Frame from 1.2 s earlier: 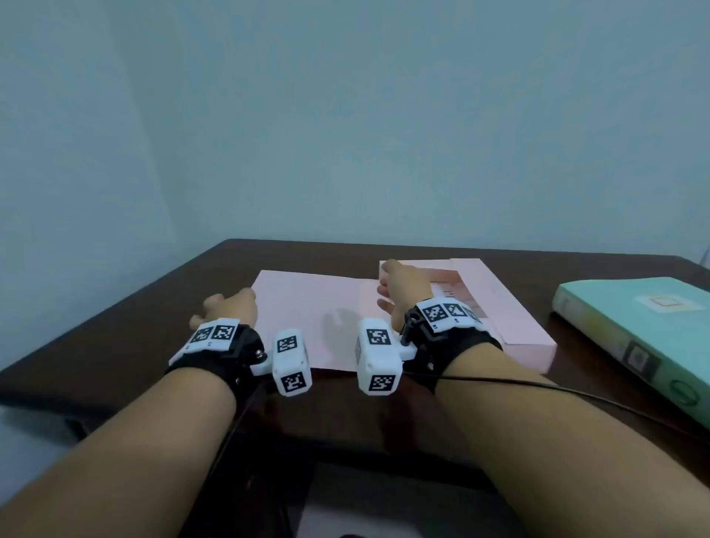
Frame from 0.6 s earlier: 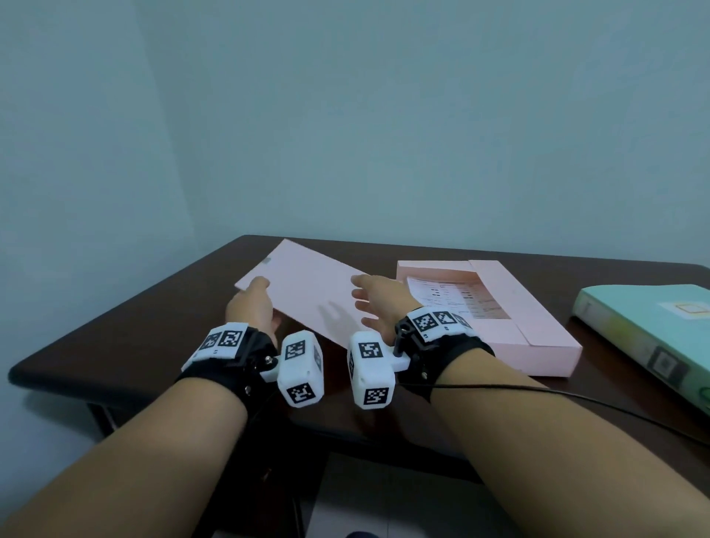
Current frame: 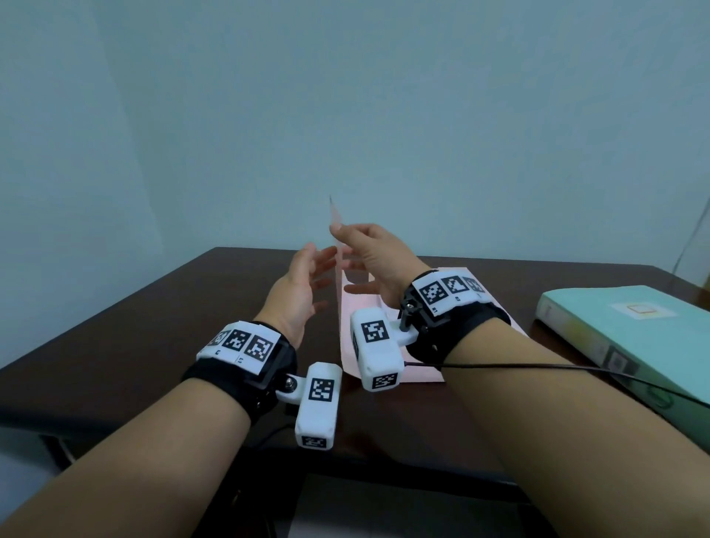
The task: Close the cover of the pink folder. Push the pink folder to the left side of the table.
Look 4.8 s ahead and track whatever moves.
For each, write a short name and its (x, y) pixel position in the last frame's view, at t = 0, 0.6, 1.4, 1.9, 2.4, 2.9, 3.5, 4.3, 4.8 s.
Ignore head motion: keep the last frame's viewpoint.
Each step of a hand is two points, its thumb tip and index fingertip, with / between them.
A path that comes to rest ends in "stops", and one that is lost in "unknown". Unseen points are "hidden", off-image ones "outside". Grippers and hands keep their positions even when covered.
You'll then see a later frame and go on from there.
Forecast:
pink box folder: (399, 316) (429, 314) (446, 311) (442, 316) (438, 316) (397, 302) (334, 262) (329, 274) (329, 274)
left hand: (310, 242)/(344, 250) (371, 264)/(368, 265) (402, 314)/(388, 325) (408, 319)/(389, 322) (401, 319)/(386, 321) (351, 300)/(350, 311) (287, 261)/(285, 260) (277, 259)/(273, 250) (383, 234)/(374, 229)
right hand: (331, 225)/(340, 234) (449, 237)/(447, 217) (509, 294)/(500, 284) (508, 324)/(501, 316) (505, 329)/(505, 316) (455, 315)/(450, 303) (375, 271)/(368, 266) (373, 270)/(384, 265) (450, 233)/(456, 234)

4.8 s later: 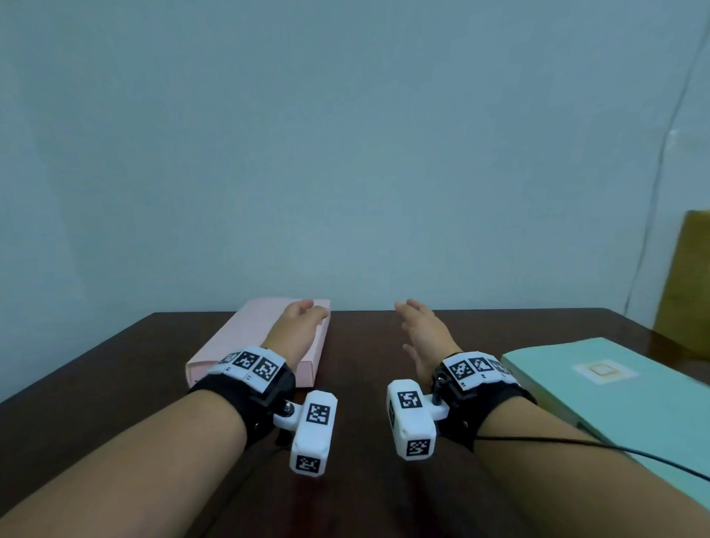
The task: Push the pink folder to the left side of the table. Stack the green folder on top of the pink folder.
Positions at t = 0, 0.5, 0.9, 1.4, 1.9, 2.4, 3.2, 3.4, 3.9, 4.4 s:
mint green box folder: (627, 405) (627, 405) (627, 405) (569, 401) (532, 378) (470, 346) (331, 304) (311, 294) (281, 303) (283, 322)
left hand: (321, 307)/(314, 298) (496, 361)/(485, 355) (600, 413)/(567, 420) (631, 442)/(589, 456) (583, 419)/(547, 418) (469, 376)/(439, 362) (254, 314)/(247, 319) (222, 300)/(218, 317) (189, 315)/(183, 326) (195, 329)/(188, 341)
right hand: (394, 302)/(404, 299) (572, 318)/(573, 324) (708, 372)/outside outside outside (592, 380)/(600, 401) (379, 328)/(377, 325) (341, 312)/(350, 311) (306, 313)/(319, 309) (304, 325)/(319, 321)

